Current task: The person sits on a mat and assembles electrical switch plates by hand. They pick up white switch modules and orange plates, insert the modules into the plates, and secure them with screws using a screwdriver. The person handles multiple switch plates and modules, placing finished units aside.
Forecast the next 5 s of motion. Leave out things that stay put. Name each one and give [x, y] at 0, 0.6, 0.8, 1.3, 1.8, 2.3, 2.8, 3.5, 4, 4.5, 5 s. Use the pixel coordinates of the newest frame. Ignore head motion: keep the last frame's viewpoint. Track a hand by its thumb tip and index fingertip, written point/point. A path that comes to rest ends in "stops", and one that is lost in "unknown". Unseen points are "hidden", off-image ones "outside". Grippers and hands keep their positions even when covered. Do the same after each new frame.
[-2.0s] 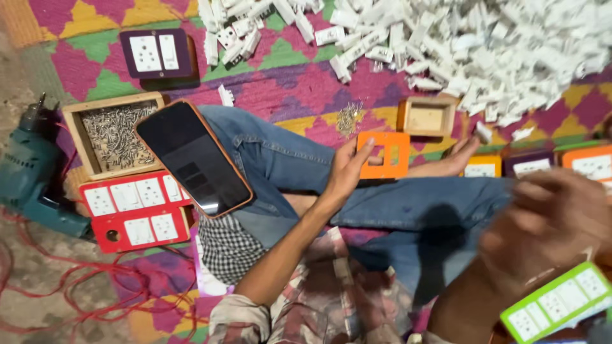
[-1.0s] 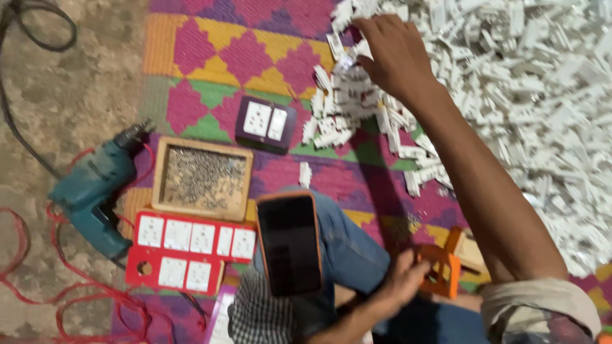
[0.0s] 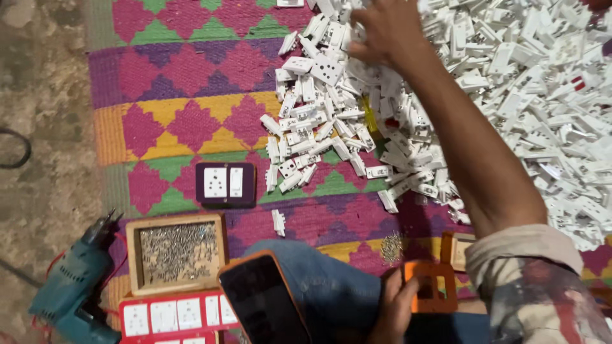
orange switch plate: [430, 287] [420, 275] [417, 270] [404, 263] [421, 267] [390, 252] [370, 241] [380, 248] [390, 253] [400, 262] [407, 269]
white socket module: hidden hidden hidden [484, 216] [405, 264] [382, 253] [361, 246] [369, 252] [380, 253] [391, 263] [400, 269]
narrow white switch module: hidden [529, 83] [480, 179] [402, 334] [402, 334] [403, 338] [398, 331] hidden hidden hidden hidden
left hand: [420, 273]/[427, 265] [410, 260]/[416, 255] [408, 254]/[414, 253] [389, 254]/[397, 247] [395, 257]/[413, 243] [388, 255]/[382, 232] [361, 245]/[354, 225] [370, 249]/[364, 226] [377, 248]/[377, 228] [388, 258]/[391, 238] [398, 266]/[401, 245]
right hand: [346, 46]/[352, 18] [499, 79]/[513, 42] [590, 111]/outside [493, 228]/[485, 217] [417, 271]/[416, 261] [417, 339]/[417, 315] outside/[408, 324] [431, 254]/[427, 245] [391, 254]/[391, 243] [439, 235]/[444, 228] [417, 274]/[424, 269]

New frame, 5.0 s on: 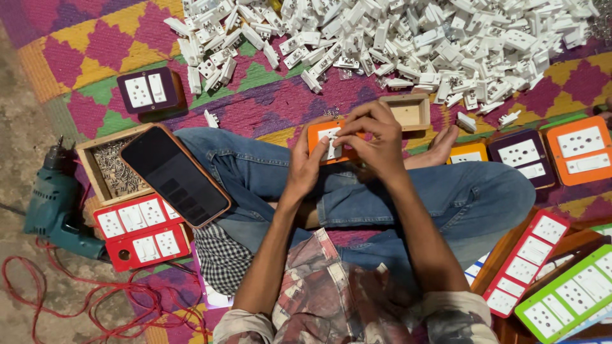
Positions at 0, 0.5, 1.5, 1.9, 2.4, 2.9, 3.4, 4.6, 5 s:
orange switch plate: [337, 140] [342, 143] [348, 148] [347, 149] [340, 143] [352, 126] [341, 124] [313, 118] [316, 121]
white socket module: [330, 142] [336, 144] [340, 149] [339, 150] [331, 145] [342, 129] [329, 135] [316, 131] [318, 132]
left hand: [326, 138]/[329, 120] [337, 143]/[341, 124] [337, 141]/[341, 128] [335, 141]/[342, 130] [322, 131]/[330, 121] [355, 157]/[336, 121] [345, 145]/[320, 122] [285, 125]/[321, 114] [287, 126]/[317, 117]
right hand: [340, 138]/[343, 131] [344, 144]/[353, 134] [341, 149]/[351, 130] [337, 145]/[349, 130] [339, 133]/[348, 117] [368, 109]/[363, 117] [377, 109]/[357, 115] [348, 126]/[351, 119] [333, 133]/[334, 125]

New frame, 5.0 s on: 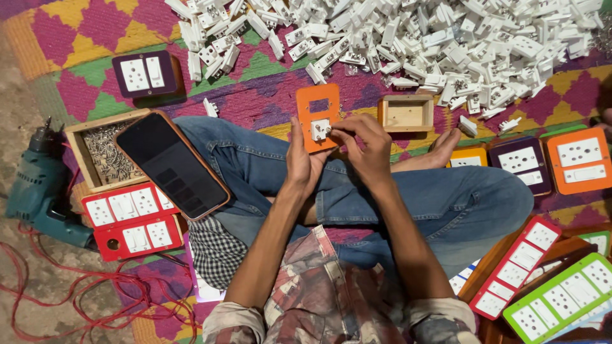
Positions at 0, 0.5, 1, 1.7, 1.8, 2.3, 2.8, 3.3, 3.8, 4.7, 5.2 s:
right hand: [337, 131]/[338, 124] [342, 132]/[342, 124] [340, 131]/[342, 123] [331, 143]/[339, 134] [327, 149]/[338, 131] [324, 150]/[333, 124] [325, 147]/[335, 136] [328, 149]/[339, 127] [331, 146]/[334, 126] [331, 145]/[338, 131] [333, 144]/[340, 129]

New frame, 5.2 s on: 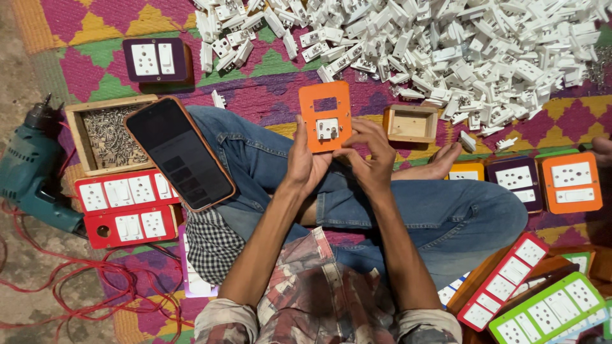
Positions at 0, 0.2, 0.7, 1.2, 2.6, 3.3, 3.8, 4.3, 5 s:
orange switch plate: [325, 116] [324, 116] [324, 116] [323, 116] [296, 117] [310, 122] [312, 122] [323, 124] [351, 136]
white socket module: [327, 129] [326, 129] [325, 129] [326, 128] [303, 130] [315, 135] [318, 135] [324, 139] [363, 144]
left hand: [296, 118]/[329, 110] [294, 116]/[327, 109] [295, 118]/[326, 108] [295, 118]/[326, 108] [304, 124]/[289, 108] [320, 128]/[307, 112] [322, 126]/[310, 113] [331, 134]/[319, 117] [365, 177]/[363, 142]
right hand: [337, 147]/[346, 133] [335, 150]/[345, 124] [336, 149]/[343, 127] [335, 145]/[346, 131] [340, 128]/[346, 120] [355, 122]/[358, 117] [348, 142]/[344, 136] [342, 139]/[348, 135] [377, 127]/[383, 123]

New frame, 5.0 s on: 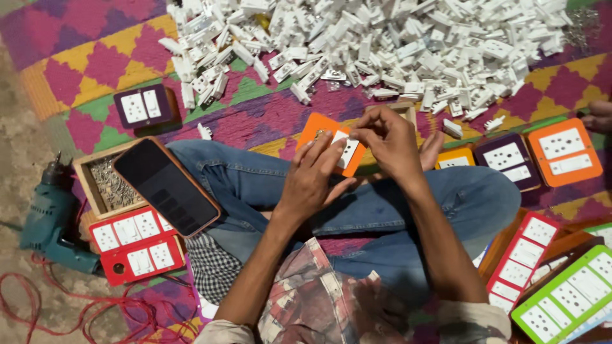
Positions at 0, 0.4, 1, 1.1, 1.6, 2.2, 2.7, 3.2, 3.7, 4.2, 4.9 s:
orange switch plate: [331, 144] [345, 174] [265, 132] [269, 133] [281, 135] [301, 143] [303, 143] [304, 144] [305, 144] [297, 141] [298, 142]
white socket module: [344, 150] [347, 172] [266, 125] [269, 125] [281, 128] [302, 135] [304, 135] [304, 136] [305, 136] [297, 133] [297, 133]
left hand: [352, 181]/[339, 148] [349, 201]/[350, 168] [239, 135]/[258, 118] [240, 134]/[270, 118] [253, 133]/[283, 118] [275, 135]/[297, 129] [275, 135]/[299, 128] [276, 134]/[302, 127] [276, 134]/[308, 129] [267, 134]/[299, 125] [267, 133]/[299, 124]
right hand: [356, 131]/[361, 126] [349, 146]/[354, 141] [333, 146]/[334, 139] [332, 146]/[333, 140] [333, 138]/[336, 133] [319, 139]/[318, 128] [317, 140]/[317, 129] [318, 139]/[318, 130] [319, 141]/[325, 134] [303, 172]/[307, 127] [306, 172]/[311, 125]

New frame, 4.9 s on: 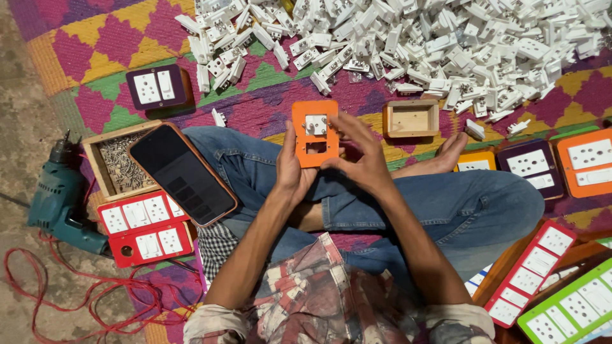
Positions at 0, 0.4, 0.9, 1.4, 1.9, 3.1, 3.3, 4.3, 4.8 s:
left hand: [285, 123]/[318, 115] [283, 123]/[319, 116] [281, 122]/[315, 115] [280, 122]/[315, 115] [281, 123]/[317, 116] [281, 123]/[318, 118] [281, 124]/[317, 118] [279, 121]/[317, 116] [320, 132]/[318, 121]
right hand: [323, 165]/[332, 118] [323, 171]/[334, 122] [321, 171]/[328, 121] [323, 174]/[331, 122] [321, 168]/[330, 125] [320, 172]/[331, 120] [321, 171]/[328, 127] [320, 166]/[324, 126] [355, 130]/[346, 135]

